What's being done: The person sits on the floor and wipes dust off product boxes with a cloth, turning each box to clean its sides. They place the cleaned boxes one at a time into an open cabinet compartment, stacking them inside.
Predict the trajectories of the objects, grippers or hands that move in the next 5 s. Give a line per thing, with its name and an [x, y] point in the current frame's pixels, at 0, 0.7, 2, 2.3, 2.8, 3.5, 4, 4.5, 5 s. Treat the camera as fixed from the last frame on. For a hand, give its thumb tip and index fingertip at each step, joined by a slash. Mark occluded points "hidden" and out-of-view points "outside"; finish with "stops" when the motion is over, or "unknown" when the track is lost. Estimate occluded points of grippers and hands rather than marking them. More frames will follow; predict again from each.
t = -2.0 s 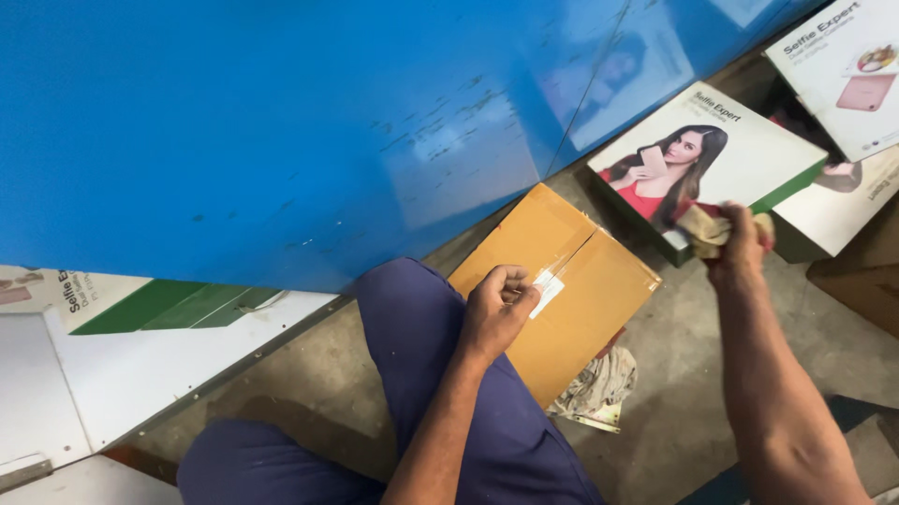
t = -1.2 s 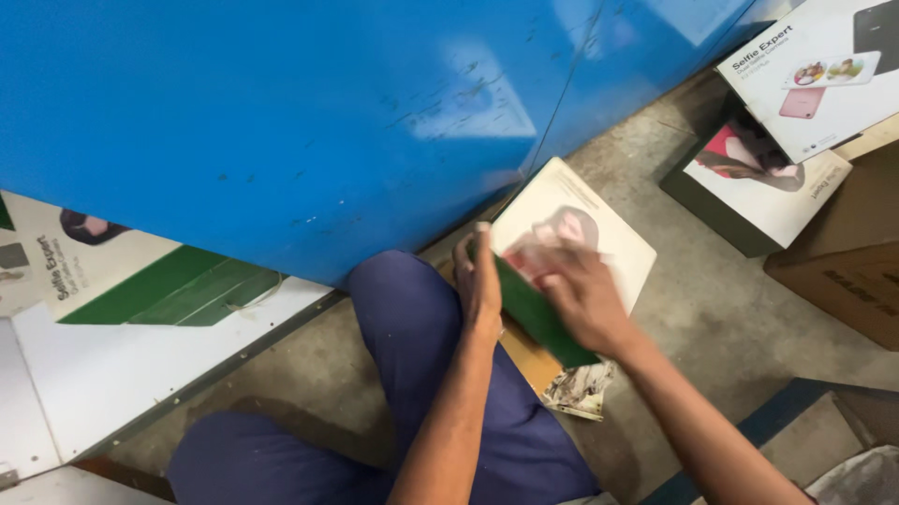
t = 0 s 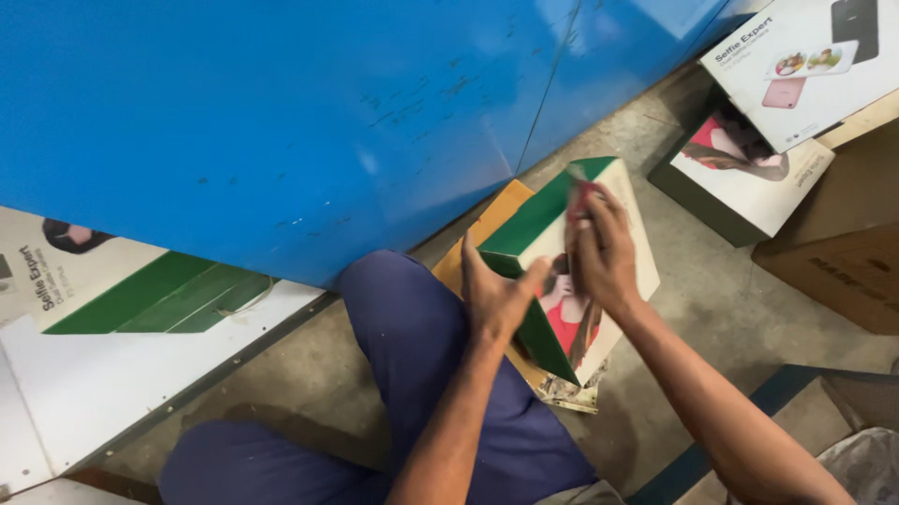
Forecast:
red and beige cloth: [582, 201] [582, 241] hidden hidden [420, 133] [180, 470] [251, 368] [123, 419] [102, 362]
green and white box with woman's portrait: [569, 269] [589, 234] [635, 203] [535, 197] [419, 281] [183, 358] [142, 360] [82, 424] outside
left hand: [544, 260]/[466, 225] [533, 299]/[490, 240] [561, 321]/[481, 221] [515, 344]/[501, 308] [308, 424]/[336, 403] outside/[162, 444] [144, 493]/[130, 494] outside/[85, 500] outside
right hand: [586, 227]/[585, 198] [527, 269]/[519, 246] [667, 197]/[627, 188] [579, 241]/[539, 223] [430, 258]/[404, 224] outside/[177, 425] [223, 436]/[224, 394] [99, 499]/[89, 441] [107, 413]/[137, 393]

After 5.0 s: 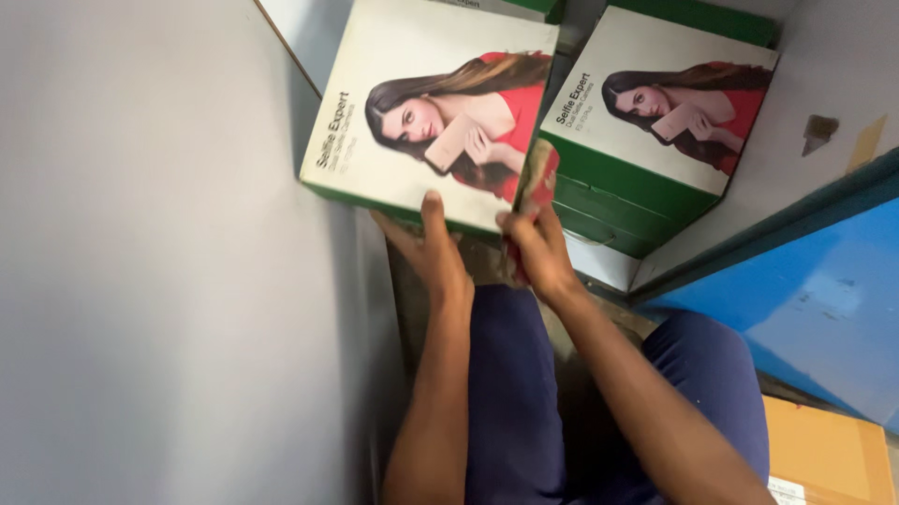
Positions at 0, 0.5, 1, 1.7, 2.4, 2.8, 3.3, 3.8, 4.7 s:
red and beige cloth: [534, 189] [513, 219] [504, 220] [561, 261] [582, 288] [660, 322] [865, 458] outside outside
green and white box with woman's portrait: [428, 119] [452, 165] [464, 131] [460, 119] [449, 137] stops
left hand: [432, 204]/[380, 212] [454, 180]/[408, 201] [483, 169]/[478, 171] [476, 147]/[477, 147] [591, 248]/[597, 258] [588, 253]/[588, 253] [894, 464]/outside outside outside
right hand: [504, 218]/[513, 222] [493, 197]/[495, 214] [493, 228]/[494, 241] [551, 277]/[544, 287] [622, 251]/[600, 246] [770, 314]/[745, 292] [867, 462]/[872, 424] outside outside

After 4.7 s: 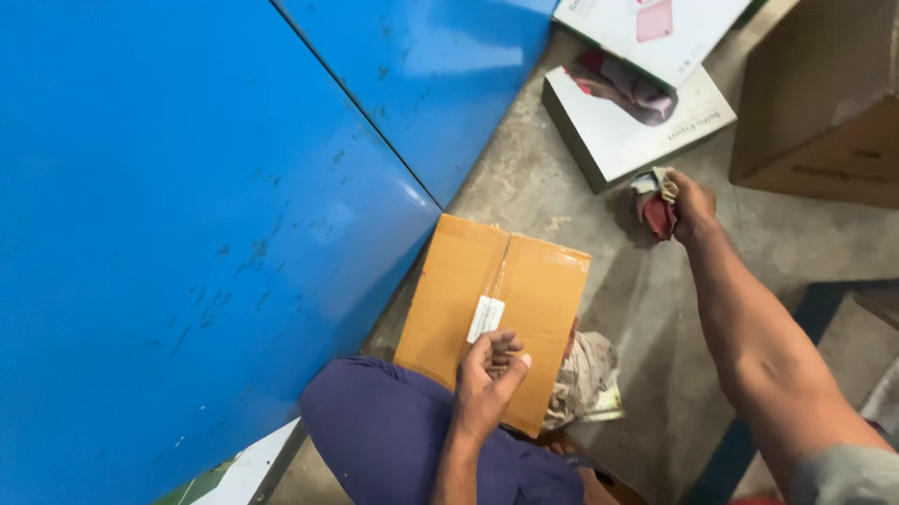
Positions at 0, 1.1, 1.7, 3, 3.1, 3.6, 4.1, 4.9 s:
red and beige cloth: [655, 203] [587, 211] [577, 206] [619, 280] [541, 288] [465, 286] [237, 421] [329, 494]
green and white box with woman's portrait: [635, 119] [548, 145] [549, 148] [488, 387] [479, 417] outside hidden hidden
left hand: [524, 359]/[514, 334] [524, 362]/[510, 337] [522, 322]/[530, 299] [503, 326]/[452, 312] [487, 340]/[436, 323] [441, 402]/[394, 352] [437, 457]/[304, 377] outside
right hand: [667, 164]/[665, 174] [591, 168]/[569, 185] [589, 161]/[564, 178] [639, 266]/[647, 238] [542, 349]/[531, 305] [474, 338]/[443, 310] outside/[283, 483] [477, 269]/[475, 239]

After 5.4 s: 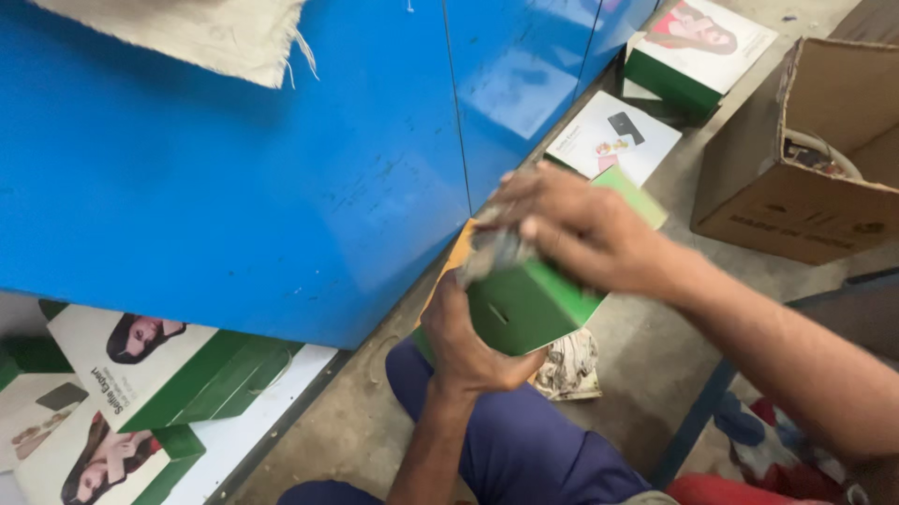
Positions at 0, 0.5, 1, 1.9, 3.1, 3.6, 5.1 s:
red and beige cloth: [494, 250] [590, 159] [617, 161] [658, 222] [712, 183] [633, 261] [729, 189]
green and white box with woman's portrait: [541, 274] [533, 243] [546, 251] [522, 182] [555, 147] [531, 144] [552, 238]
left hand: [547, 325]/[488, 264] [523, 300]/[463, 244] [522, 330]/[458, 259] [491, 272]/[426, 212] [525, 243]/[450, 207] [484, 227]/[435, 210] [506, 345]/[428, 270]
right hand: [537, 231]/[509, 225] [620, 131]/[606, 117] [634, 146]/[608, 143] [659, 205]/[643, 202] [685, 177]/[664, 146] [648, 248]/[661, 238] [668, 126]/[634, 140]

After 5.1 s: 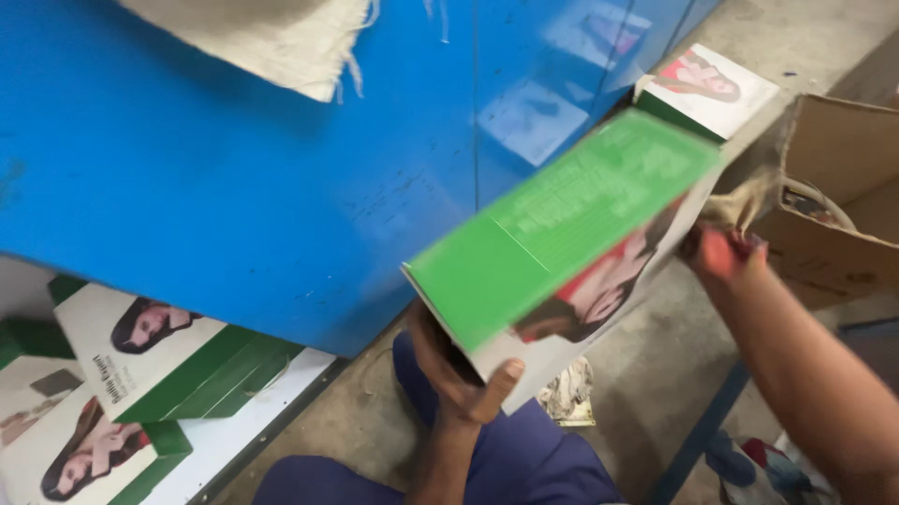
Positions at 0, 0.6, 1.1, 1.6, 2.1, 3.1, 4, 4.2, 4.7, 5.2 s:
red and beige cloth: [730, 227] hidden hidden hidden [281, 430] [360, 470] [316, 397] [264, 415] [293, 406] [232, 381]
green and white box with woman's portrait: [562, 260] [580, 251] [483, 255] [356, 375] [130, 403] [38, 467] [28, 465] stops
left hand: [512, 358]/[441, 281] [502, 254]/[512, 242] [423, 312]/[441, 300] [189, 494]/[220, 444] outside [46, 490]/[47, 497] [297, 396]/[299, 391] [268, 413]/[273, 418] [189, 435]/[201, 431] outside
right hand: [676, 164]/[643, 175] [642, 225]/[605, 214] [476, 225]/[443, 218] [397, 314]/[375, 311] [208, 417]/[230, 379] [348, 437]/[342, 424] [368, 365]/[359, 355] [352, 382]/[343, 355] [361, 356]/[353, 362] [373, 290]/[362, 293]

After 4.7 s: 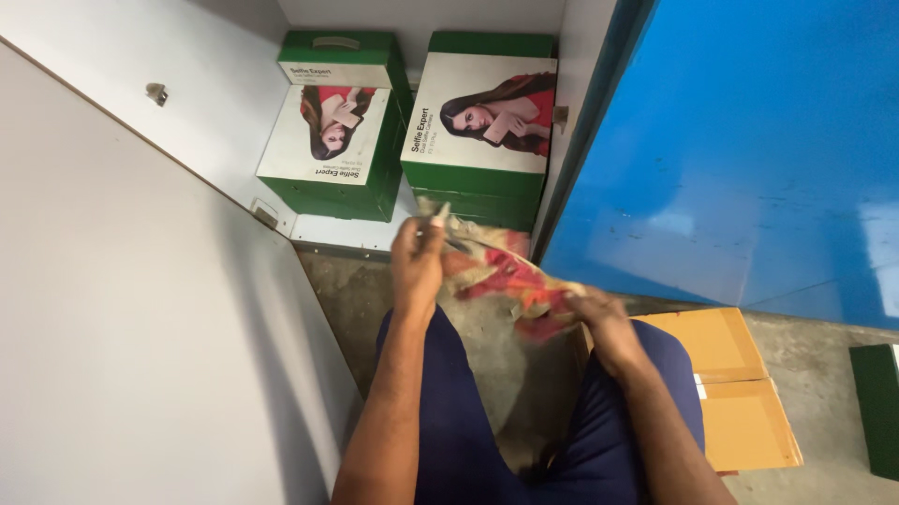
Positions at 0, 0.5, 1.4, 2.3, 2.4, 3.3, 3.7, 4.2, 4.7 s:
red and beige cloth: [499, 274] [508, 221] [552, 302] [577, 342] [565, 338] [772, 435] outside [813, 454] [670, 421]
green and white box with phone pictures: [878, 407] [878, 407] [878, 407] [878, 407] [878, 407] [878, 407] [878, 407] [878, 407] outside
left hand: [438, 222]/[442, 226] [333, 236]/[349, 215] [482, 249]/[493, 242] [492, 261]/[542, 278] [528, 281]/[535, 266] [757, 354]/[729, 336] [895, 452]/[874, 430] [805, 383]/[849, 415] [651, 358]/[676, 378]
right hand: [570, 293]/[557, 290] [675, 268]/[662, 260] [631, 254]/[633, 246] [673, 280]/[633, 270] [643, 298]/[626, 287] [836, 423]/[778, 386] [825, 464]/[849, 445] outside outside

